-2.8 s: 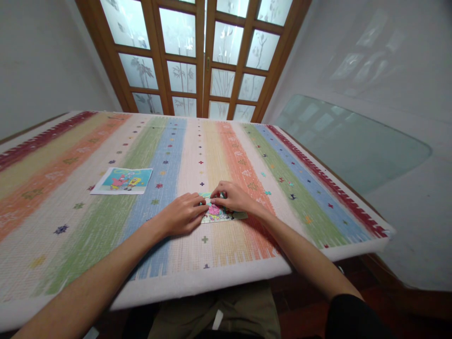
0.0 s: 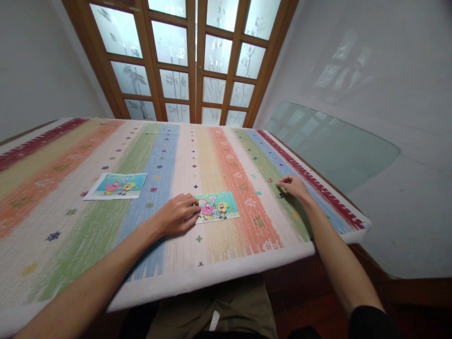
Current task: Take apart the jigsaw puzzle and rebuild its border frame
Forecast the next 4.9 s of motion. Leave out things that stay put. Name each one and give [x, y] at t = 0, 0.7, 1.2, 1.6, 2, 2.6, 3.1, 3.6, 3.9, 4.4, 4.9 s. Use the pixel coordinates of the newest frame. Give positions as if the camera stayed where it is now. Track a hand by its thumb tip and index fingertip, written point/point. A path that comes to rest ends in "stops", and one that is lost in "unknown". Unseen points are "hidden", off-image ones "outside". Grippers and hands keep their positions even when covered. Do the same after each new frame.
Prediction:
small jigsaw piece: [280, 184] [209, 196] [201, 200] [203, 200] hidden hidden hidden hidden hidden hidden hidden
small turquoise jigsaw piece: [253, 175] [253, 175] [253, 175] [253, 175] [254, 175] [255, 175] [215, 198] [202, 199] [202, 199] [198, 200] hidden
left hand: [198, 215]/[202, 215] [199, 215]/[201, 215] [199, 215]/[200, 216] [199, 215]/[203, 215] [199, 215]/[203, 214] [194, 206]/[198, 207] [187, 208]/[194, 207] [195, 211]/[196, 210] stops
right hand: [277, 184]/[280, 184] [211, 201]/[210, 199] [206, 202]/[203, 204] [206, 202]/[205, 204] [231, 183]/[227, 180] [257, 178]/[254, 176] [219, 195]/[215, 199] [205, 201]/[203, 201] [205, 204]/[203, 203] [200, 203]/[199, 203] [210, 200]/[206, 199]

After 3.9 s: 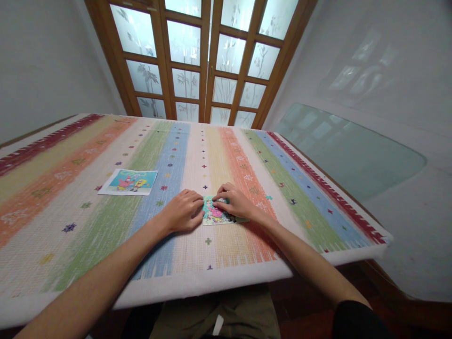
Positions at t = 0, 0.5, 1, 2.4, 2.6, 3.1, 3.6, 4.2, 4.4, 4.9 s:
small turquoise jigsaw piece: [268, 197] [268, 197] [268, 197] [222, 207] [223, 211] [215, 212] [209, 214] [208, 215] [209, 215] hidden
left hand: [204, 212]/[204, 211] [203, 212]/[204, 211] [203, 212]/[205, 210] [198, 210]/[202, 210] [199, 211]/[202, 211] [200, 211]/[202, 211] [199, 211]/[203, 211] [199, 212]/[204, 211] [199, 212]/[203, 211] [209, 222]/[203, 210]
right hand: [213, 205]/[211, 204] [209, 204]/[208, 204] [219, 201]/[214, 200] [225, 208]/[222, 209] [226, 212]/[222, 212] [219, 213]/[213, 217] [210, 216]/[211, 216] [210, 217]/[207, 219] [211, 217]/[208, 217] [244, 215]/[236, 190]

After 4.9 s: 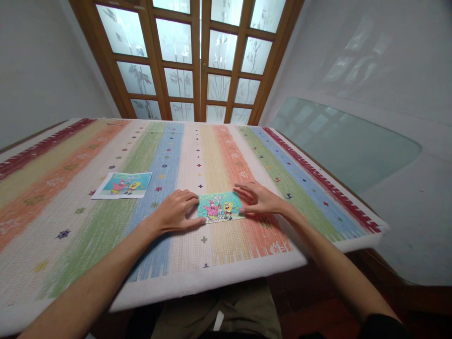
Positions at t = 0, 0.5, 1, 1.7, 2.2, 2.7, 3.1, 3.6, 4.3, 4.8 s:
cartoon reference picture card: [123, 186] [123, 186] [123, 186] [123, 186] [124, 185] [176, 174] [208, 171] stops
left hand: [205, 221]/[199, 209] [199, 215]/[197, 203] [197, 211]/[195, 202] [195, 197]/[194, 195] [126, 196]/[127, 190] [174, 183]/[178, 179] [206, 180]/[210, 177] [196, 196]/[200, 186] [194, 214]/[198, 196] [198, 214]/[199, 197]
right hand: [240, 211]/[232, 187] [237, 216]/[230, 191] [233, 213]/[228, 197] stops

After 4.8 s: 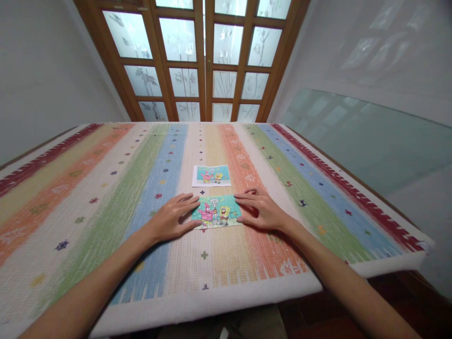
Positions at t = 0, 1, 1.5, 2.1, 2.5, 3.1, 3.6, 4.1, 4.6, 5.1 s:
left hand: [199, 223]/[202, 204] [192, 225]/[198, 212] [193, 224]/[200, 211] [194, 223]/[197, 197] [194, 223]/[195, 197] [196, 223]/[198, 198] [195, 222]/[195, 197] [195, 222]/[196, 196] [199, 220]/[199, 197] [196, 222]/[196, 197]

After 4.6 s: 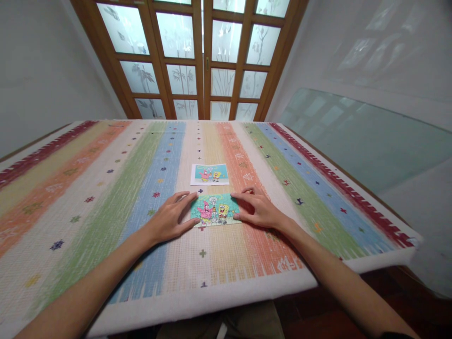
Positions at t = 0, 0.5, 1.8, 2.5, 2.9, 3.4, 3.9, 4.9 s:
cartoon jigsaw puzzle: [215, 209] [215, 210] [214, 210] [213, 210] [214, 211] [216, 211] [251, 201] [249, 174]
left hand: [197, 219]/[198, 196] [194, 221]/[194, 195] [196, 221]/[197, 196] [197, 214]/[197, 191] [198, 222]/[204, 207] [194, 214]/[202, 202] [196, 218]/[204, 208] [197, 219]/[205, 210]
right hand: [235, 217]/[231, 197] [236, 220]/[233, 196] [232, 222]/[228, 199] [229, 216]/[223, 192] [210, 239]/[209, 209] [199, 243]/[200, 211] [241, 222]/[236, 200] [242, 187]/[237, 175]

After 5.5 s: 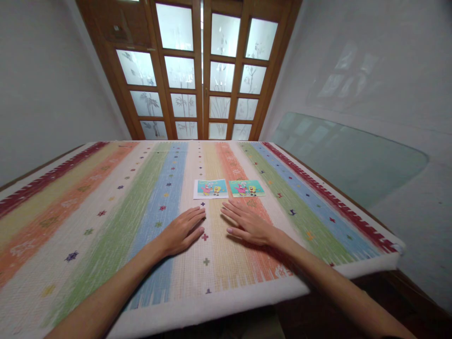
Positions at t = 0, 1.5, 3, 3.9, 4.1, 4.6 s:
left hand: [201, 230]/[208, 216] [206, 237]/[212, 216] stops

